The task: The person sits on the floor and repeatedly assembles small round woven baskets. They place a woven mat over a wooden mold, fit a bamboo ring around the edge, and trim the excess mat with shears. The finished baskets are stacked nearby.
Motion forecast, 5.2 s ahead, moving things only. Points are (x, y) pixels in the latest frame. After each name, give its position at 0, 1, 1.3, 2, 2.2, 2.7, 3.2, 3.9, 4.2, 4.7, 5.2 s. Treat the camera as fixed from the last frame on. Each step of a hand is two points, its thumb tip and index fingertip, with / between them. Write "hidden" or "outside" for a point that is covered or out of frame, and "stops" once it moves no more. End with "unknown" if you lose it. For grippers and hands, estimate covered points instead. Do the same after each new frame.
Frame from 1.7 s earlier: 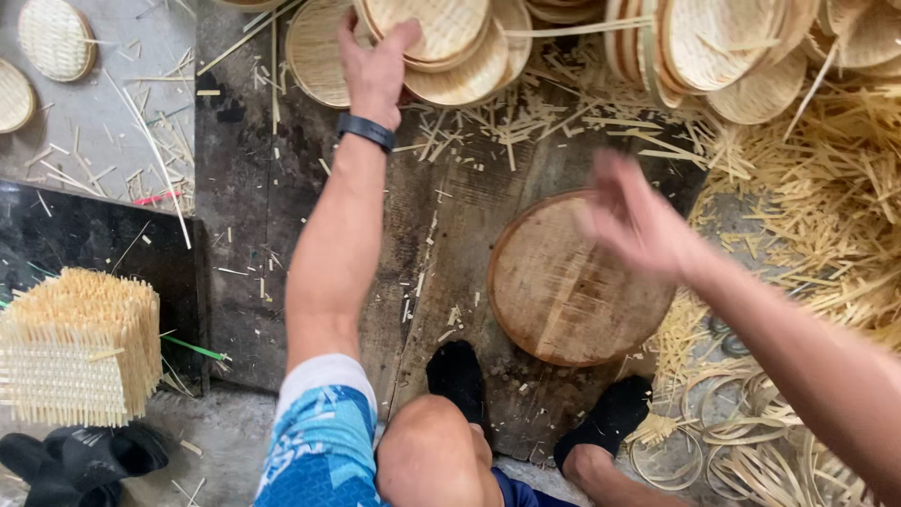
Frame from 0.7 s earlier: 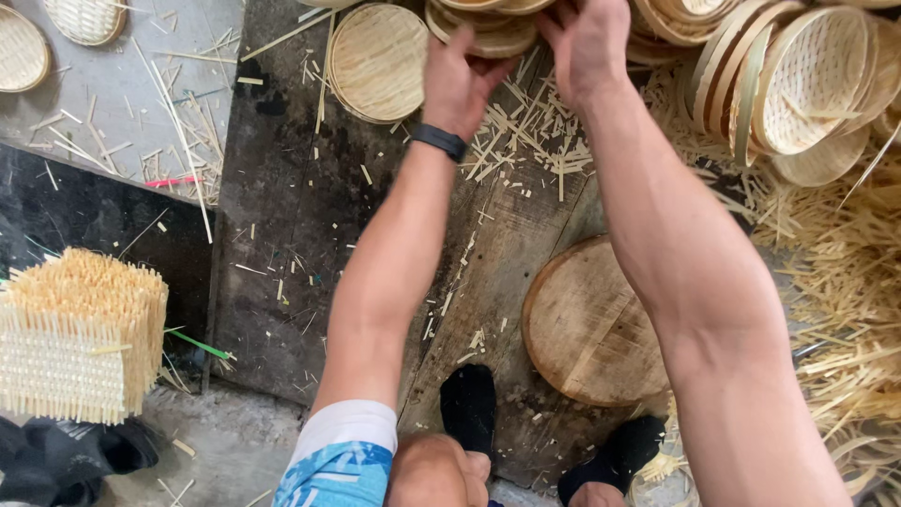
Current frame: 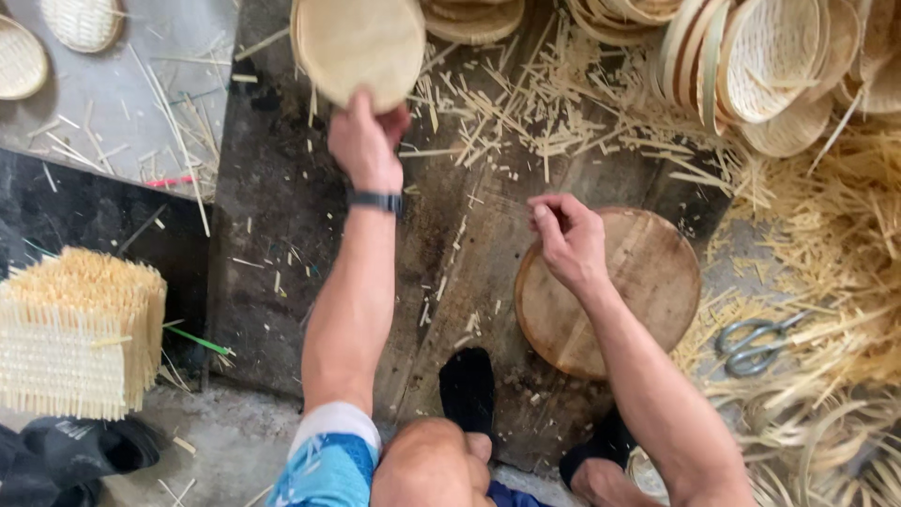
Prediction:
large stack of woven mats: hidden hidden (158, 211) (303, 233) (281, 234) (271, 225) (249, 188) (270, 211) (283, 208) stops
orange plastic tie string: hidden hidden (102, 231) (276, 235) (272, 231) (250, 232) (245, 220) (238, 214) (247, 215) (241, 213) (239, 224)
gray metal shears: (757, 342) (757, 342) (757, 342) (757, 342) (764, 332) (777, 312) (784, 353) (316, 283) (309, 281) (293, 272) (238, 250)
left hand: (367, 80)/(371, 80) outside outside (228, 303)/(174, 307) (273, 246)/(245, 252) (252, 251)/(235, 253) (250, 234)/(241, 239) (247, 221)/(243, 222) (256, 225)/(249, 224) (252, 222)/(246, 221) (238, 230)/(247, 239)
right hand: (537, 205)/(529, 200) (516, 285)/(514, 280) (439, 314)/(459, 260) (531, 243)/(529, 228) (752, 233)/(746, 226) (748, 327)/(768, 337) (740, 346)/(751, 349) (325, 295)/(362, 303) (325, 292)/(367, 294) (319, 281)/(355, 281) (282, 243)/(316, 228)

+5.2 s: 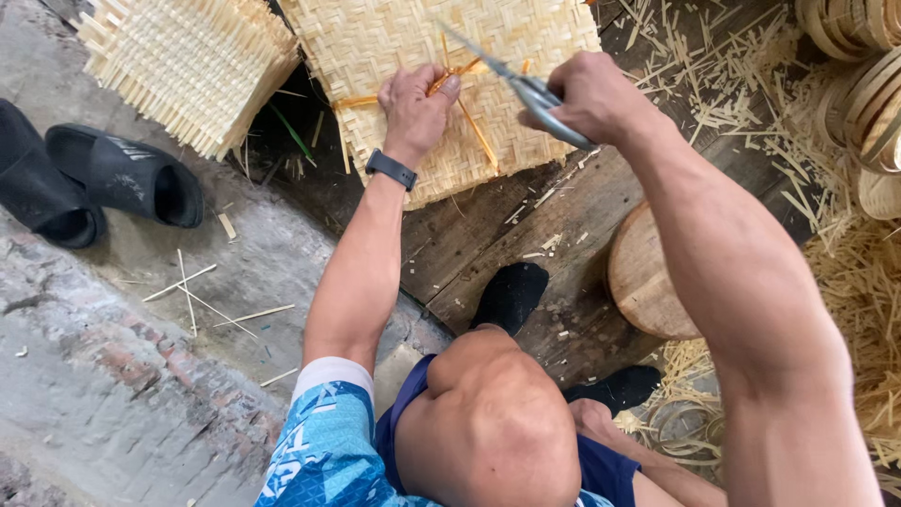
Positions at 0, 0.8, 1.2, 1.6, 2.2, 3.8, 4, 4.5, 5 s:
orange plastic tie string: (448, 79) (366, 281) (496, 305) stops
gray metal shears: (528, 93) (829, 375) (753, 406) (737, 390) (702, 395) stops
single woven bamboo mat: hidden hidden hidden hidden (462, 128) (778, 391) (730, 344) (679, 307) (686, 315)
left hand: (456, 82)/(453, 96) (333, 306)/(327, 299) (487, 226)/(469, 173) (493, 217)/(476, 155) (452, 199)/(515, 180) (745, 433)/(761, 427) (649, 402)/(658, 395) (621, 248)/(612, 234) (650, 265)/(644, 261)
right hand: (525, 116)/(555, 122) (798, 401)/(834, 418) (736, 416)/(742, 420) (721, 410)/(723, 401) (620, 416)/(623, 407) (689, 413)/(671, 405) (753, 406)/(732, 373) (699, 364)/(703, 359) (655, 334)/(696, 313)

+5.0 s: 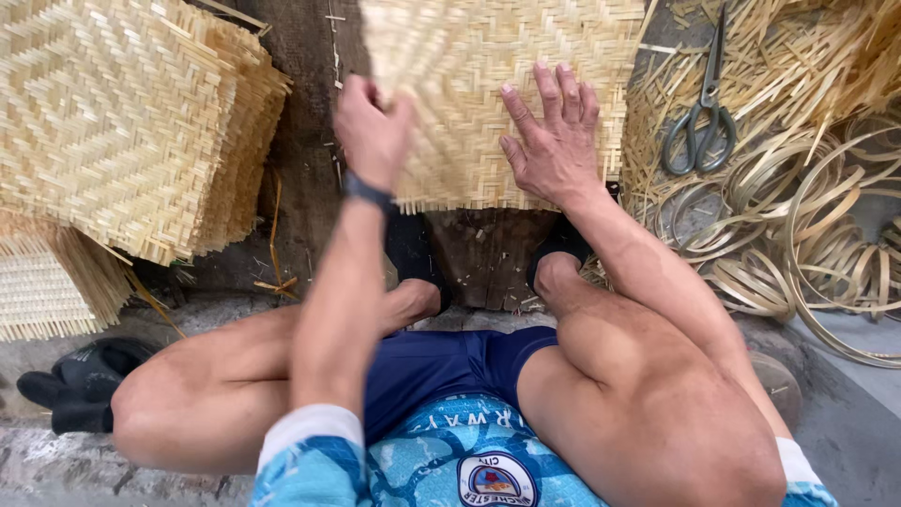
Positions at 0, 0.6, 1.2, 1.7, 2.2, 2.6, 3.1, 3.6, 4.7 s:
thin bamboo ring: hidden hidden hidden (865, 308) (609, 504) (514, 499) (557, 407) (518, 291) (471, 146)
left hand: (405, 95)/(393, 98) (398, 93)/(382, 85) (389, 73)/(315, 15) (753, 348)/(844, 305) (567, 376)/(625, 347) (400, 353)/(437, 355) (370, 255)/(426, 269) (265, 177)/(316, 215) (334, 106)/(342, 108)
right hand: (505, 140)/(504, 86) (501, 144)/(503, 89) (775, 244)/(813, 242) outside (619, 473)/(654, 498) (442, 375)/(439, 375) (708, 306)/(696, 294) (866, 241)/(815, 170) (594, 134)/(596, 130)

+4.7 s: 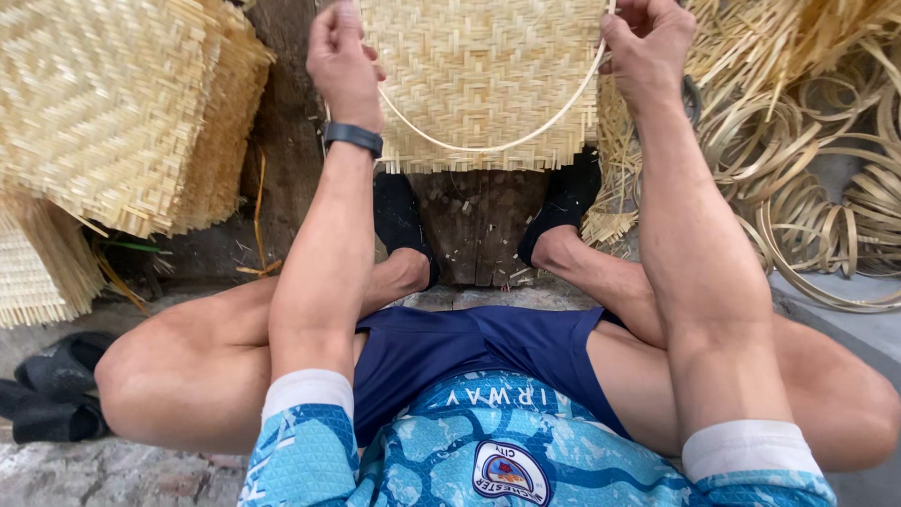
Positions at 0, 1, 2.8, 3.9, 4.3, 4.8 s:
single woven bamboo mat: (486, 70) (486, 70) (470, 41) (502, 53) (489, 46) (488, 50)
thin bamboo ring: (486, 42) (479, 62) (469, 62) (509, 62) (495, 58) (492, 61)
left hand: (347, 7)/(354, 12) (382, 56)/(376, 49) unknown
right hand: (606, 17)/(607, 12) (584, 47)/(586, 44) outside outside outside outside

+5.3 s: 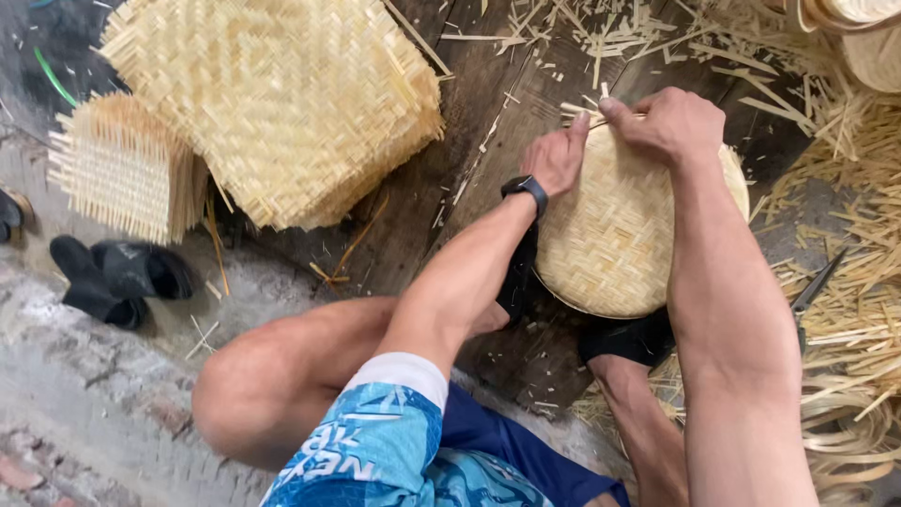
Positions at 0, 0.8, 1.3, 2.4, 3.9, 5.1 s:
gray metal shears: (809, 296) (809, 296) (809, 296) (809, 296) (773, 339) (733, 316)
single woven bamboo mat: (626, 214) (649, 222) (642, 208) (678, 255) (632, 262) (662, 252)
thin bamboo ring: (631, 218) (643, 230) (635, 212) (681, 257) (633, 263) (663, 252)
round wooden mold: hidden hidden hidden (692, 261) (635, 268) (670, 259)
left hand: (583, 118)/(573, 153) (548, 150)/(534, 151) (552, 146)/(566, 145) (630, 263)/(666, 221) (587, 310)/(667, 261) (707, 303)/(705, 241)
right hand: (603, 111)/(636, 120) (817, 430)/(826, 420) (745, 265)/(724, 260) (687, 285)/(784, 269) (773, 335)/(771, 340) (746, 330)/(761, 335)

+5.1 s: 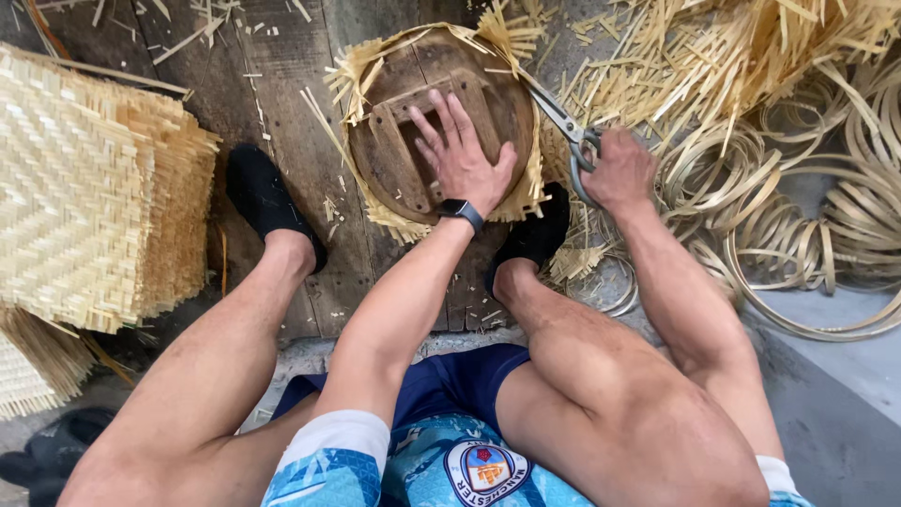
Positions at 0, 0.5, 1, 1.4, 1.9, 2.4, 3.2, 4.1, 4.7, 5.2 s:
gray metal shears: (574, 138) (567, 118) (556, 95) (555, 83) (535, 87) (539, 85) (521, 76) (516, 81) (548, 95) (547, 129)
single woven bamboo mat: (439, 127) (453, 131) (459, 136) (461, 140) (430, 132) (433, 129) (435, 136) (429, 135) (434, 127) (434, 127)
thin bamboo ring: (439, 127) (453, 131) (462, 135) (464, 140) (434, 132) (436, 129) (438, 139) (430, 135) stops
round wooden mold: (441, 130) (453, 133) (464, 137) (465, 141) (436, 133) (436, 131) (438, 141) (430, 138) stops
left hand: (508, 146)/(447, 92) (510, 173)/(474, 100) (503, 194)/(494, 114) (485, 208)/(501, 131) (500, 137)/(435, 106) (491, 167)/(442, 109) (469, 207)/(460, 128) (496, 165)/(449, 97) (468, 195)/(478, 118) (468, 197)/(478, 123)
right hand: (578, 145)/(596, 140) (576, 122)/(602, 112) (574, 125)/(597, 106) (580, 116)/(603, 96) (553, 114)/(581, 89) (569, 107)/(583, 94) (553, 100)/(566, 76) (540, 97)/(565, 80) (560, 110)/(583, 106) (567, 161)/(582, 141)

